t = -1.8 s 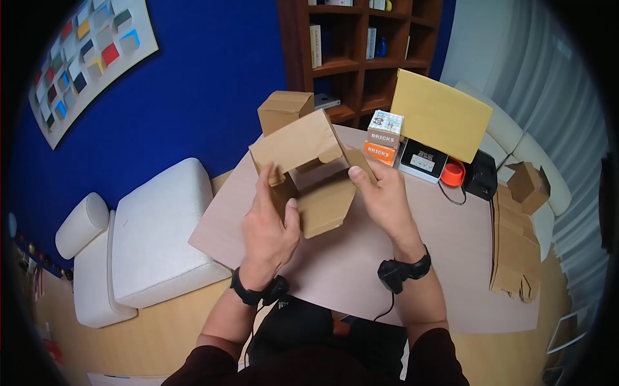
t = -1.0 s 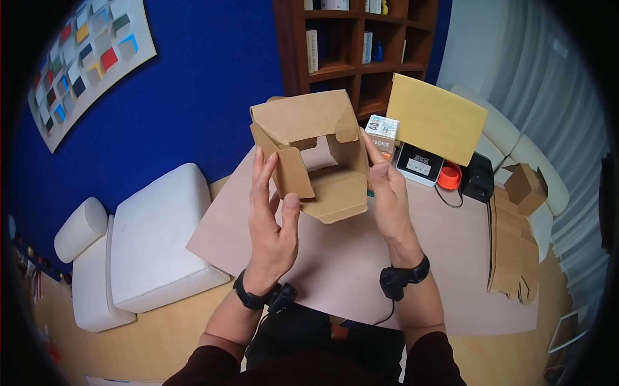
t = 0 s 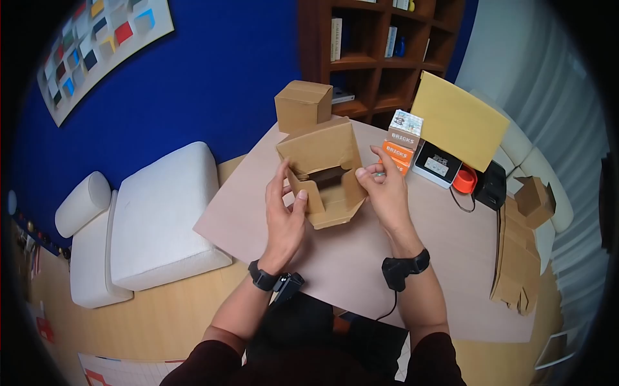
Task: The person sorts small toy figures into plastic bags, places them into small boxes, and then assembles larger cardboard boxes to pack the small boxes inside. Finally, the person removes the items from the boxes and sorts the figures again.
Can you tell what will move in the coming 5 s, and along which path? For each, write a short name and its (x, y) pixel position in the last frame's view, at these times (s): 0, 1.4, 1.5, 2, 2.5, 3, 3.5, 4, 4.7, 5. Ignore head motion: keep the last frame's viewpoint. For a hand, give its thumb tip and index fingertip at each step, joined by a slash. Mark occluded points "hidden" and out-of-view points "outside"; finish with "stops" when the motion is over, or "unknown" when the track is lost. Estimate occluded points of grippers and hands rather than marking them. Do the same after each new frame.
brown cardboard box: (324, 172) (341, 148) (342, 146) (332, 155) (334, 193) (315, 191) (308, 191) (302, 195) (320, 192) (317, 190)
brown and white BRICKS box: (404, 128) (404, 128) (404, 128) (404, 128) (404, 128) (404, 128) (405, 124) (318, 174) hidden hidden
left hand: (304, 192)/(293, 165) (342, 189)/(292, 155) (343, 189)/(290, 155) (260, 185)/(295, 165) (276, 196)/(265, 179) (291, 197)/(287, 196) (285, 220)/(260, 173) (270, 235)/(253, 173) (302, 209)/(299, 172) (333, 222)/(319, 180)
right hand: (358, 171)/(367, 150) (369, 173)/(393, 138) (369, 174)/(392, 138) (420, 152)/(411, 133) (353, 180)/(345, 154) (382, 141)/(383, 124) (386, 130)/(408, 118) (333, 177)/(345, 148) (346, 177)/(339, 170) (344, 187)/(337, 176)

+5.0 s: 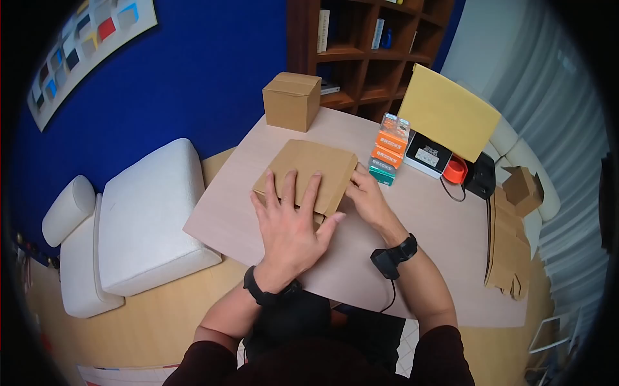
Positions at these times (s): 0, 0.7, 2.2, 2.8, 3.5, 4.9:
brown cardboard box: (309, 183) (299, 181) (269, 129) stops
brown cardboard box: (508, 242) (508, 242) (508, 242) (553, 235) (361, 141) (366, 110)
left hand: (334, 216)/(319, 174) (310, 211)/(314, 178) (285, 154)/(309, 129) (387, 200)/(404, 181) (327, 171)/(288, 122) (384, 170)/(351, 128)
right hand: (341, 181)/(332, 169) (342, 210)/(340, 173) (514, 271)/(520, 273) (578, 250)/(578, 250) (464, 159)/(475, 123) (468, 221)/(476, 146)

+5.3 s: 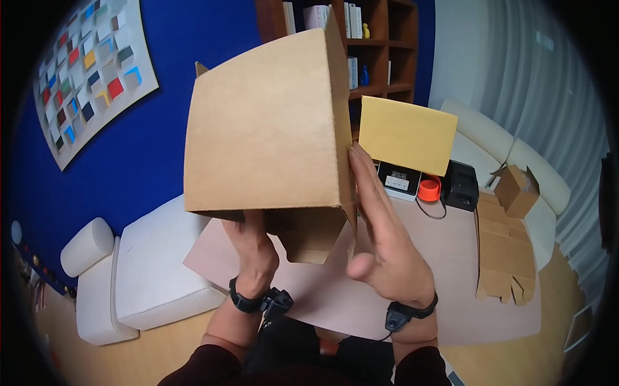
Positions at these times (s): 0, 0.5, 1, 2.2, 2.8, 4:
brown cardboard box: (273, 145) (298, 145) (336, 138) (298, 148) (307, 140) (285, 218)
left hand: (244, 193)/(243, 171) (259, 228)/(256, 197) (289, 231)/(259, 173) (302, 225)/(250, 204) (309, 224)/(268, 190) (260, 236)/(262, 224)
right hand: (337, 266)/(354, 155) (352, 218)/(377, 164) (389, 189)/(404, 150) (333, 214)/(376, 159) (346, 206)/(384, 164) (318, 215)/(314, 195)

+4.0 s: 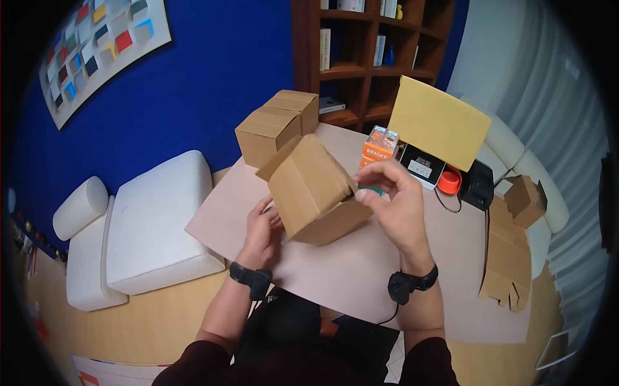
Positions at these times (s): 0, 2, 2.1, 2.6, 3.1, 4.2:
brown cardboard box: (317, 191) (304, 152) (301, 169) (301, 169) (294, 179) (305, 188)
orange BRICKS box: (380, 145) (380, 145) (380, 145) (380, 139) (302, 163) hidden
left hand: (278, 207)/(280, 194) (267, 172)/(254, 153) (262, 176)/(265, 157) (264, 196)/(275, 178) (282, 199)/(280, 190) (312, 213)/(313, 185)
right hand: (361, 194)/(361, 171) (292, 173)/(283, 155) (344, 123)/(344, 109) (363, 150)/(366, 141) (324, 172)/(317, 152) (349, 183)/(345, 165)

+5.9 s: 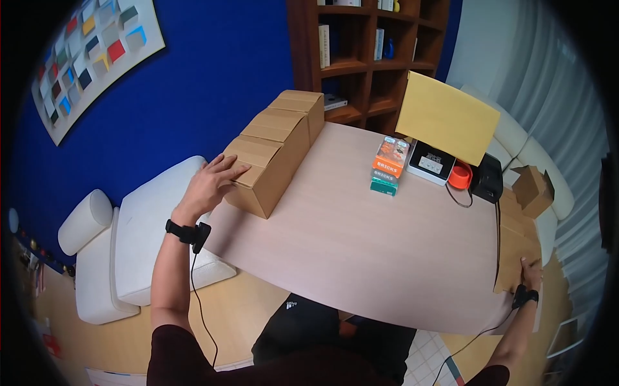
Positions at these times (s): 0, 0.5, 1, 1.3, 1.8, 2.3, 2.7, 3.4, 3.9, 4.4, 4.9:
brown cardboard box: (518, 241) (522, 242) (563, 230) (551, 132) (412, 94) (417, 102) (436, 101) (414, 94) (393, 88) (426, 108) (462, 104)
left hand: (231, 189)/(246, 165) (285, 206)/(303, 184) (402, 194)/(424, 172) (441, 174)/(433, 115) (370, 127)/(325, 68) (406, 156)/(332, 81) (423, 162)/(378, 121) (375, 128)/(363, 111) (360, 121)/(358, 105) (396, 137)/(381, 108) (414, 171)/(422, 140)
right hand: (524, 262)/(539, 262) (528, 274)/(538, 272) (587, 246)/(585, 247) (593, 184)/(591, 184) (495, 146)/(505, 133) (463, 165)/(479, 128) (476, 178)/(472, 148) (479, 205)/(479, 132) (490, 184)/(468, 125) (476, 176)/(495, 120) (489, 159)/(507, 139)

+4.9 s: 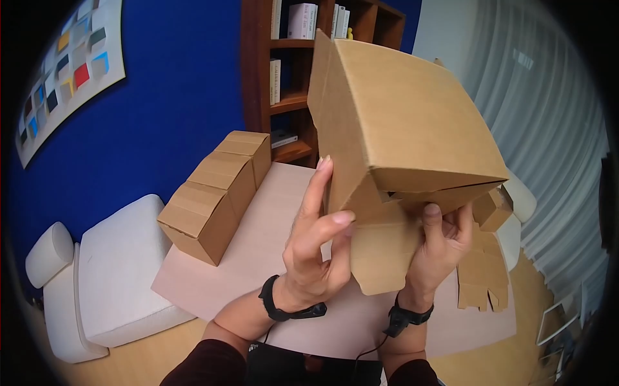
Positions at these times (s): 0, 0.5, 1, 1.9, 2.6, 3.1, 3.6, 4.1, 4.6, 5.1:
brown cardboard box: (399, 150) (405, 154) (393, 157) (381, 135) (313, 252) (276, 254) (277, 257) (275, 253) (271, 254) (270, 256)
orange BRICKS box: (340, 201) (340, 201) (340, 201) (340, 201) (340, 201) (340, 201) (340, 201) (334, 194) (340, 195) (269, 260)
left hand: (348, 225)/(348, 201) (354, 239)/(371, 191) (358, 223)/(306, 170) (304, 195)/(322, 154) (269, 232)/(269, 222) (245, 281)/(244, 272) (246, 287)/(237, 252) (230, 252)/(227, 249) (225, 252)/(224, 256) (215, 244)/(222, 236)
right hand: (430, 202)/(453, 174) (447, 201)/(458, 172) (405, 213)/(450, 173) (462, 237)/(459, 186) (329, 284)/(327, 270) (271, 306)/(263, 290) (326, 229)/(326, 209) (331, 208)/(339, 173) (339, 212)/(344, 176) (305, 257)/(316, 202)

